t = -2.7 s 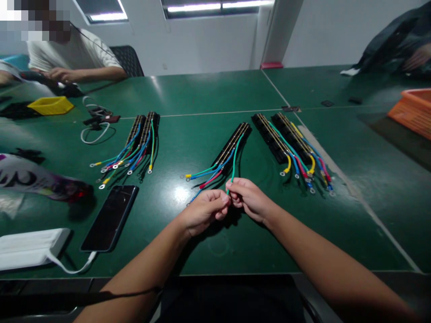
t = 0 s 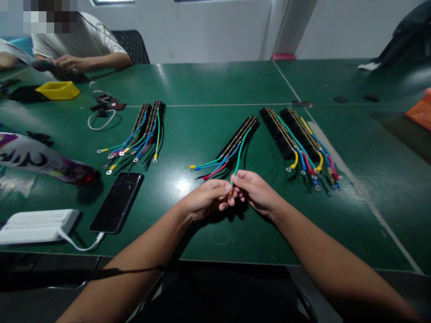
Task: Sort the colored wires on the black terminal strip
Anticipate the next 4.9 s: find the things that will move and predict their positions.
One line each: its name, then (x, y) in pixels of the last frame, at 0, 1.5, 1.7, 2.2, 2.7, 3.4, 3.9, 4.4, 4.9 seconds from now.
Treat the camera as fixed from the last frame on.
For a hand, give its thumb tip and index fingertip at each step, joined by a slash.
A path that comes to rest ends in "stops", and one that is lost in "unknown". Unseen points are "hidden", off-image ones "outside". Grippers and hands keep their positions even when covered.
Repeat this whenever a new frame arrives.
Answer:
left hand: (237, 188)/(235, 197) (239, 189)/(235, 196) (238, 189)/(237, 195) (239, 189)/(237, 196) (239, 190)/(235, 196) (240, 190)/(234, 200) (238, 210)/(241, 197) (237, 201)/(236, 195) (237, 196)/(233, 194)

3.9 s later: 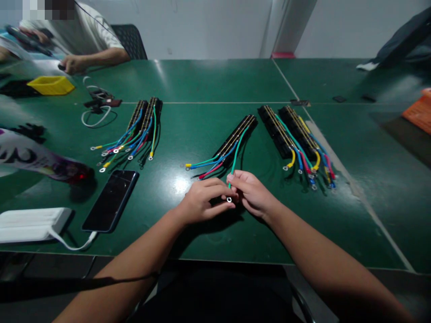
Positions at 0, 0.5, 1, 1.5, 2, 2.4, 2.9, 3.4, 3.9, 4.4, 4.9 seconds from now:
left hand: (234, 209)/(236, 196) (233, 200)/(232, 194) (232, 194)/(229, 192) (231, 189)/(227, 192) (229, 185)/(224, 191) (230, 182)/(223, 191) (231, 187)/(224, 193) (234, 191)/(225, 196) (228, 195)/(220, 200) (228, 195)/(223, 198) (230, 197)/(225, 199)
right hand: (226, 175)/(232, 185) (224, 177)/(229, 185) (223, 177)/(231, 187) (222, 179)/(228, 185) (220, 179)/(227, 186) (219, 182)/(228, 188) (220, 181)/(229, 190) (219, 180)/(229, 189) (224, 177)/(232, 189) stops

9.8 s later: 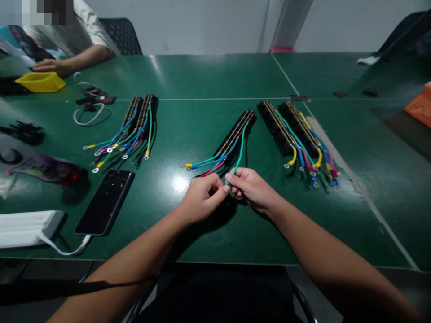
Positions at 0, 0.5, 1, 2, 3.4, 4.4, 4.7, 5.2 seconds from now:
left hand: (229, 187)/(221, 195) (233, 189)/(226, 195) (232, 188)/(229, 195) stops

